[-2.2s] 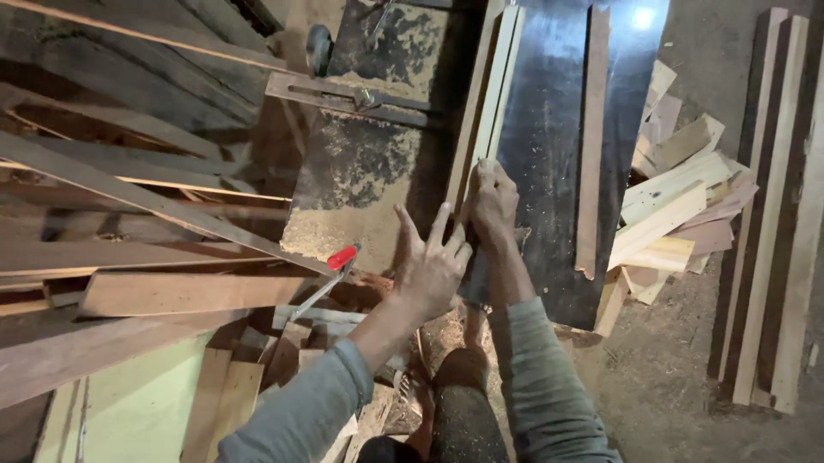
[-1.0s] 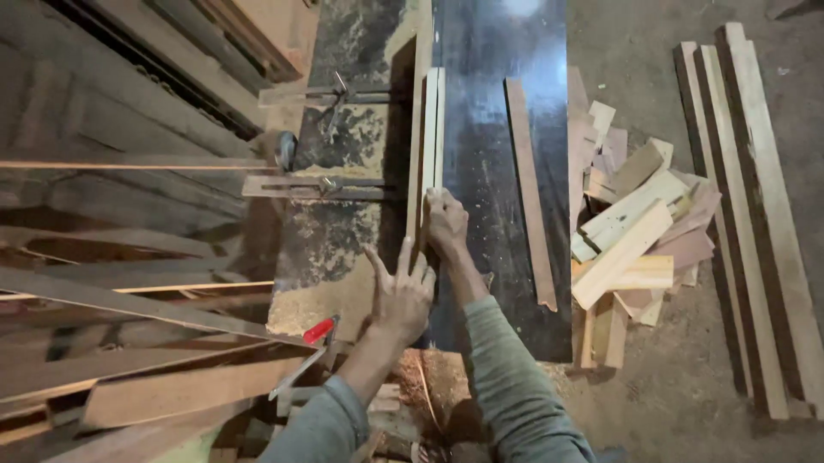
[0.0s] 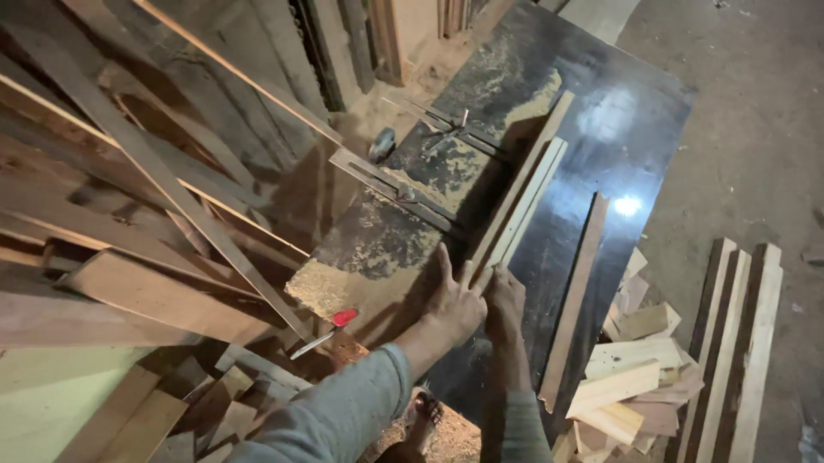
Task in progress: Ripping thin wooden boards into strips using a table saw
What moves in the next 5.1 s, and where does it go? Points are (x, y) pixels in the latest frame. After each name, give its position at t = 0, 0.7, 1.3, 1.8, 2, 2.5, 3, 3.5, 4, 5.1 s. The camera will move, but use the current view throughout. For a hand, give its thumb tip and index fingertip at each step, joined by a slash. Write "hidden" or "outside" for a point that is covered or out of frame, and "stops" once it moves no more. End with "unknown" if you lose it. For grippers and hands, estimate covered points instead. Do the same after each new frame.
white and red painted board: (521, 215) (534, 204) (535, 208) (543, 199) (542, 195) (543, 191) (546, 181) (548, 178) (547, 173) (576, 124)
left hand: (474, 309)/(477, 299) (484, 286)/(495, 269) (481, 292)/(498, 259) (489, 283)/(502, 252) (491, 277)/(506, 245) (495, 265)/(511, 235) (493, 254)/(513, 222) (500, 246)/(518, 214) (503, 236)/(521, 207) (546, 172)/(563, 140)
right hand: (498, 264)/(486, 267) (516, 272)/(499, 273) (553, 319)/(558, 308) (553, 331)/(568, 322) (557, 329)/(571, 322) (559, 329)/(574, 323) (561, 329)/(574, 322) (558, 328)/(572, 322) (561, 328)/(575, 321) (570, 322)/(580, 316)

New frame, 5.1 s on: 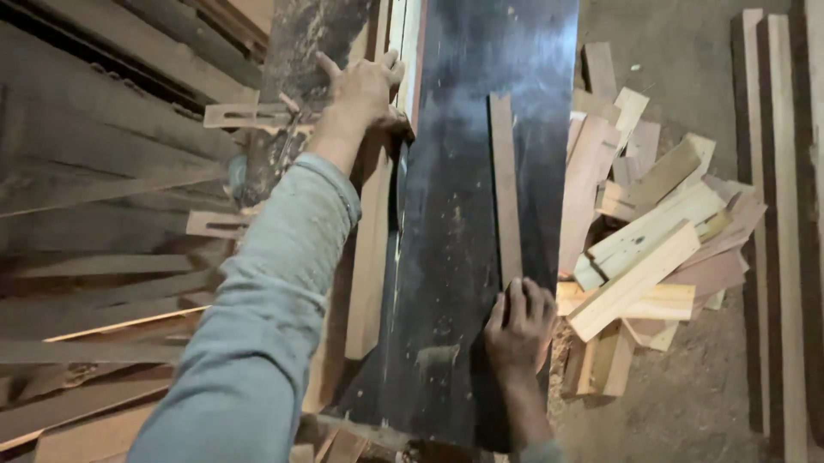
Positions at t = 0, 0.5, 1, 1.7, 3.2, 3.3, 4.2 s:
white and red painted board: (406, 39) (402, 25) (441, 16) (733, 253) hidden hidden outside
yellowish wooden board: (614, 360) (614, 360) (614, 360) (614, 360) (614, 360) (614, 360) (630, 394)
left hand: (405, 122)/(406, 66) (396, 71)/(404, 50) (453, 38)/(436, 24) (712, 358)/(667, 287) outside outside (600, 426)/(583, 419)
right hand: (506, 294)/(514, 281) (508, 289)/(518, 277) (513, 288)/(521, 276) (693, 267)/(747, 268) outside outside (629, 414)/(627, 405)

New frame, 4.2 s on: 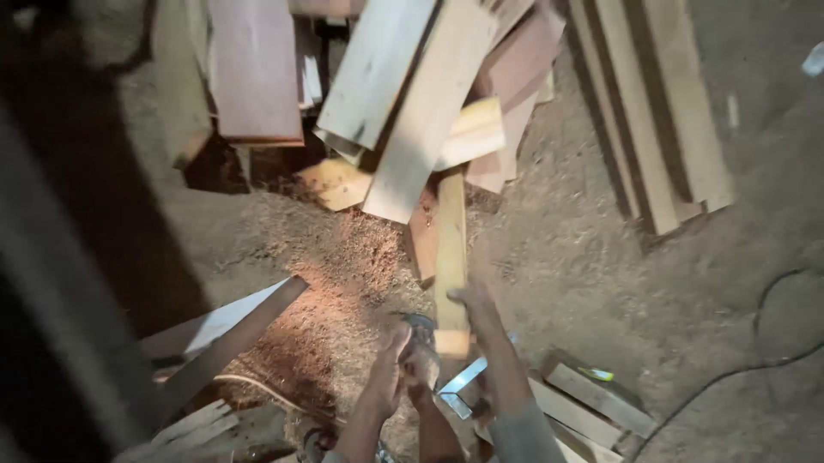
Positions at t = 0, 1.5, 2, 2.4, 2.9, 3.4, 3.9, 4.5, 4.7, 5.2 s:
yellowish wooden board: (451, 261) outside outside outside outside outside outside outside outside outside
left hand: (412, 328)/(408, 322) outside outside outside outside outside outside outside outside outside
right hand: (451, 289)/(454, 276) outside outside outside outside outside outside outside unknown

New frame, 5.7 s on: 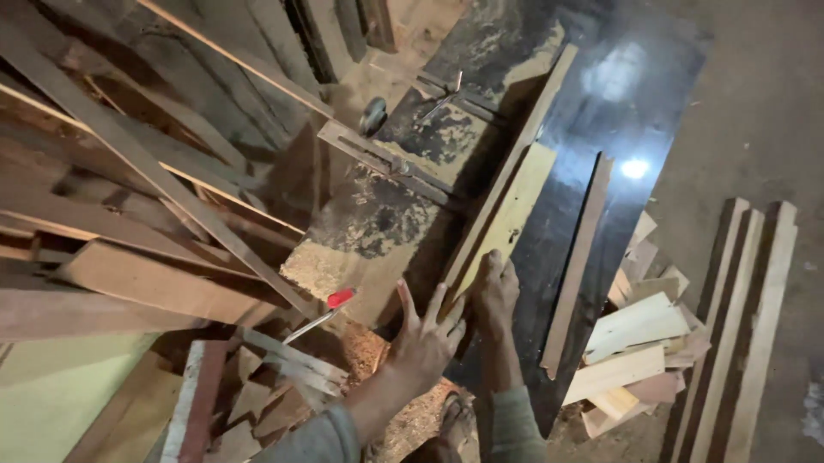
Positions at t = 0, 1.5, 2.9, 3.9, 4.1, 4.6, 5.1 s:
yellowish wooden board: (502, 238) (518, 202) (527, 186) (528, 175) (530, 171) (537, 161) (539, 157)
left hand: (452, 343)/(465, 319) (456, 315)/(471, 284) (459, 284)/(492, 251) (487, 196)/(481, 199) stops
right hand: (497, 253)/(485, 268) (511, 218)/(503, 225) (507, 239)/(498, 242) (518, 222)/(508, 220) (520, 218)/(511, 216) (527, 202)/(515, 203) (531, 197)/(517, 201)

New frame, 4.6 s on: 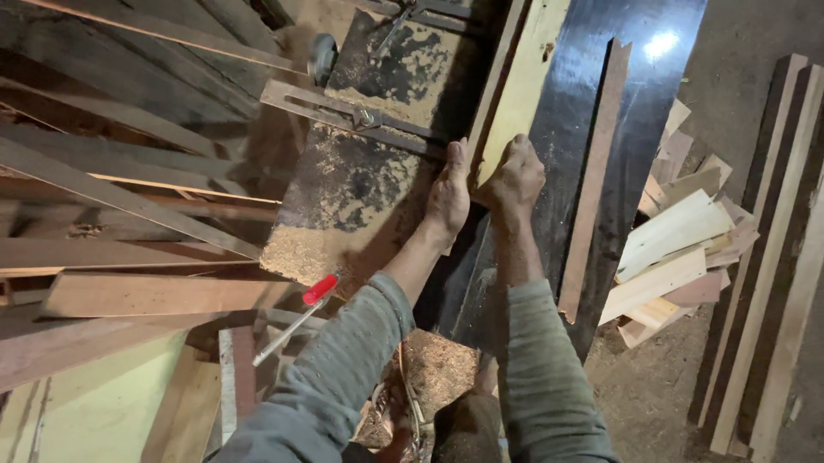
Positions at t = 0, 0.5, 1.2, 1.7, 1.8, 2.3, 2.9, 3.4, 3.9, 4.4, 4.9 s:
yellowish wooden board: (525, 80) (528, 72) (532, 53) (534, 42) (534, 39) (539, 27) (545, 8) outside outside outside (562, 163)
left hand: (456, 142)/(467, 137) (458, 140)/(470, 138) (457, 141)/(468, 137) (461, 148)/(467, 140) (461, 148)/(465, 140) (463, 150)/(464, 143) (468, 150)/(468, 144) (474, 143)/(465, 130) (480, 157)/(465, 139) (488, 155)/(467, 143) (460, 198)/(448, 171)
right hand: (519, 137)/(506, 139) (525, 128)/(510, 134) (526, 111)/(516, 121) (527, 102)/(522, 113) (528, 102)/(525, 113) (532, 98)/(533, 108) (534, 82)/(541, 89) (538, 60)/(549, 60) outside outside (521, 246)/(528, 235)

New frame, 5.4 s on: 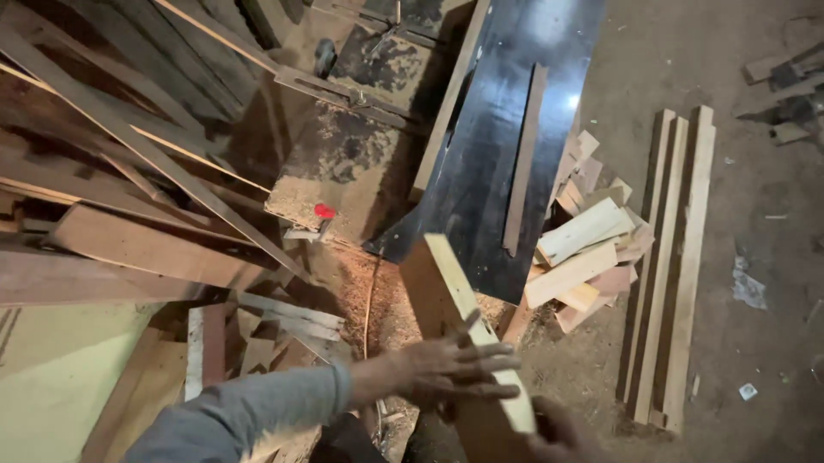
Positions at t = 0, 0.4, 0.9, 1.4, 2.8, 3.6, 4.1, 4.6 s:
yellowish wooden board: (470, 347) (467, 327) (423, 250) (419, 231) (444, 175) (450, 154) (453, 145) (455, 132)
left hand: (466, 413)/(512, 388) (487, 349)/(490, 279) (406, 305)/(400, 282) (394, 309)/(384, 317) (404, 280)/(425, 230) (405, 248)/(432, 208) (424, 242)/(437, 202) (423, 231)/(437, 193)
right hand: (516, 431)/(509, 402) (510, 343)/(502, 312) (413, 253)/(416, 242) (430, 211)/(428, 210) (455, 155)/(444, 171) (463, 135)/(452, 154) (468, 119)/(454, 138) (467, 108)/(461, 124)

